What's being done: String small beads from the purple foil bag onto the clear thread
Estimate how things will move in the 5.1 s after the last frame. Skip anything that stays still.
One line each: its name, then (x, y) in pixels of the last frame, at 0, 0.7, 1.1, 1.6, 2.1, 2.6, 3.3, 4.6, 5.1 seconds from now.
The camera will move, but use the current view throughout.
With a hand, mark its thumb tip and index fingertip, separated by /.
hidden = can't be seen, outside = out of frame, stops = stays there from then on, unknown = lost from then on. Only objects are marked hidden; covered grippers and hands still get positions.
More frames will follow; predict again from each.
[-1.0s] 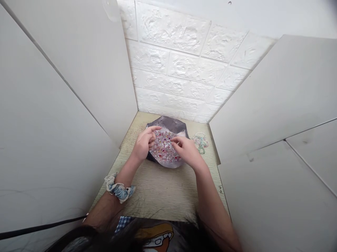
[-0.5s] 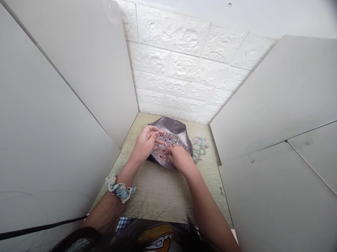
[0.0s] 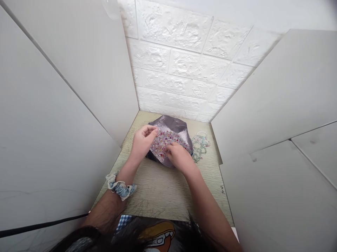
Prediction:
clear beading thread: (157, 130) (158, 130) (159, 132) (167, 137) stops
left hand: (159, 130)/(158, 132) (160, 131)/(159, 133) (161, 131)/(160, 134) (167, 138)/(166, 140) (168, 137)/(168, 140) stops
right hand: (168, 152)/(167, 155) (168, 151)/(166, 154) (170, 142)/(168, 145) (172, 137)/(171, 137) stops

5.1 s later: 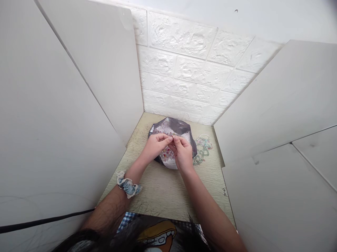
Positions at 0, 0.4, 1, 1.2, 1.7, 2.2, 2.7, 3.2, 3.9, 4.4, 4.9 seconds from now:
clear beading thread: (173, 138) (171, 138) (171, 139) (171, 139) (171, 138) (175, 142) (169, 149) (193, 139) (173, 146) (154, 131) (152, 128)
left hand: (174, 139)/(173, 143) (173, 137)/(172, 143) (172, 139)/(171, 146) (173, 140)/(172, 146) (171, 136)/(174, 142) (172, 147)/(174, 152) (154, 132)/(155, 137) (141, 124)/(141, 126) (139, 122)/(140, 127) (143, 123)/(144, 128) (149, 127)/(151, 131)
right hand: (175, 138)/(173, 138) (173, 139)/(171, 138) (174, 141)/(169, 140) (175, 141)/(170, 141) (176, 143)/(171, 143) (181, 138)/(176, 140) (184, 170)/(177, 174) (273, 162)/(243, 164) (195, 154)/(185, 158) (187, 139)/(182, 138) (178, 148)/(175, 147)

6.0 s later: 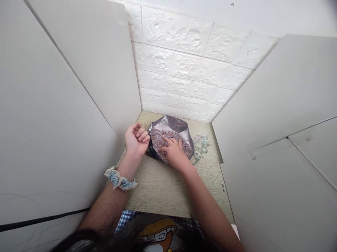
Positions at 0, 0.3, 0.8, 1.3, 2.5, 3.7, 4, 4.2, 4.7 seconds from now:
clear beading thread: (141, 126) (137, 124) (139, 123) (144, 124) (146, 122) (149, 123) stops
left hand: (140, 125)/(139, 126) (137, 123)/(136, 125) (140, 124)/(139, 125) (144, 124)/(144, 125) (146, 123)/(147, 124) (148, 124)/(149, 126) stops
right hand: (167, 152)/(158, 152) (166, 152)/(156, 150) (156, 149)/(152, 143) (161, 144)/(165, 138) (157, 150)/(163, 139) (167, 139)/(160, 140) (164, 139)/(161, 141) (165, 139)/(160, 140) (166, 140)/(162, 142)

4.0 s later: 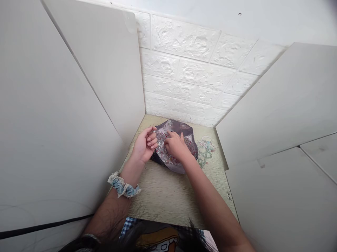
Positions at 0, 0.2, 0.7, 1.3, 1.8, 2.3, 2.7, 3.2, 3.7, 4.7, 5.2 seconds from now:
clear beading thread: (154, 127) (154, 128) (154, 128) (156, 128) (169, 139) (176, 145) stops
small bead: hidden hidden hidden hidden (174, 141) (181, 143) (183, 141) (182, 141) (182, 142) (180, 143) (179, 144)
left hand: (154, 129)/(155, 130) (154, 129)/(155, 130) (154, 129)/(155, 130) (155, 129)/(156, 131) (170, 140)/(170, 145) (177, 147)/(172, 152) (176, 146)/(177, 154) (177, 147)/(182, 151) (178, 146)/(181, 152) (176, 148)/(174, 157) (177, 147)/(177, 157)
right hand: (168, 143)/(165, 145) (169, 143)/(164, 144) (170, 144)/(166, 146) (170, 141)/(166, 142) (175, 142)/(174, 145) (181, 143)/(182, 145) (183, 142)/(184, 143) (183, 143)/(184, 144) (183, 143)/(184, 144) (181, 145)/(182, 147) (180, 145)/(181, 147)

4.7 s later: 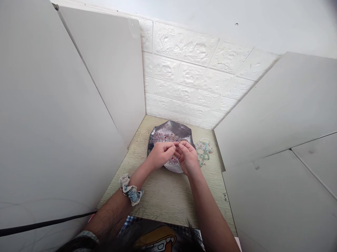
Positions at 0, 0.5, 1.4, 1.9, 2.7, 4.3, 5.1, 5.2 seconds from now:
clear beading thread: (175, 146) (175, 146) (176, 146) (176, 145) (177, 145) (156, 130) (152, 128) (153, 129)
left hand: (175, 148)/(172, 157) (176, 148)/(175, 157) (177, 147)/(173, 155) (177, 145)/(174, 154) (179, 146)/(175, 154) (148, 125)/(148, 129) (154, 129)/(153, 131) (155, 130)/(155, 132)
right hand: (179, 145)/(180, 147) (178, 145)/(179, 147) (178, 146)/(178, 147) (177, 147)/(179, 146) (179, 145)/(178, 146) (170, 140)/(165, 140) (160, 144)/(159, 147) (160, 142)/(159, 145)

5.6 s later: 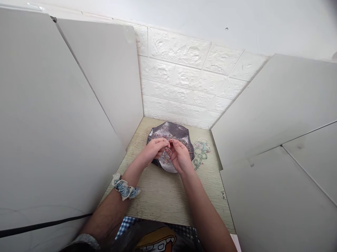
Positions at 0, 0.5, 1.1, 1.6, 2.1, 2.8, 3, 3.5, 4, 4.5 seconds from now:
clear beading thread: (168, 143) (169, 143) (169, 143) (170, 144) (170, 143) (170, 144) (170, 143) (192, 138) (170, 143) (167, 140)
left hand: (169, 142)/(167, 147) (171, 144)/(170, 148) (171, 144)/(171, 148) (171, 144)/(171, 149) (171, 144)/(170, 148) (173, 144)/(167, 152) (172, 144)/(168, 150) (149, 144)/(145, 158) (156, 138)/(169, 148) (167, 138)/(167, 143)
right hand: (174, 141)/(171, 141) (174, 141)/(172, 141) (174, 142)/(172, 142) (174, 142)/(173, 141) (174, 141)/(172, 141) (173, 143)/(170, 147) (174, 144)/(170, 147) (262, 125)/(245, 128) (177, 136)/(172, 141) (178, 145)/(174, 146)

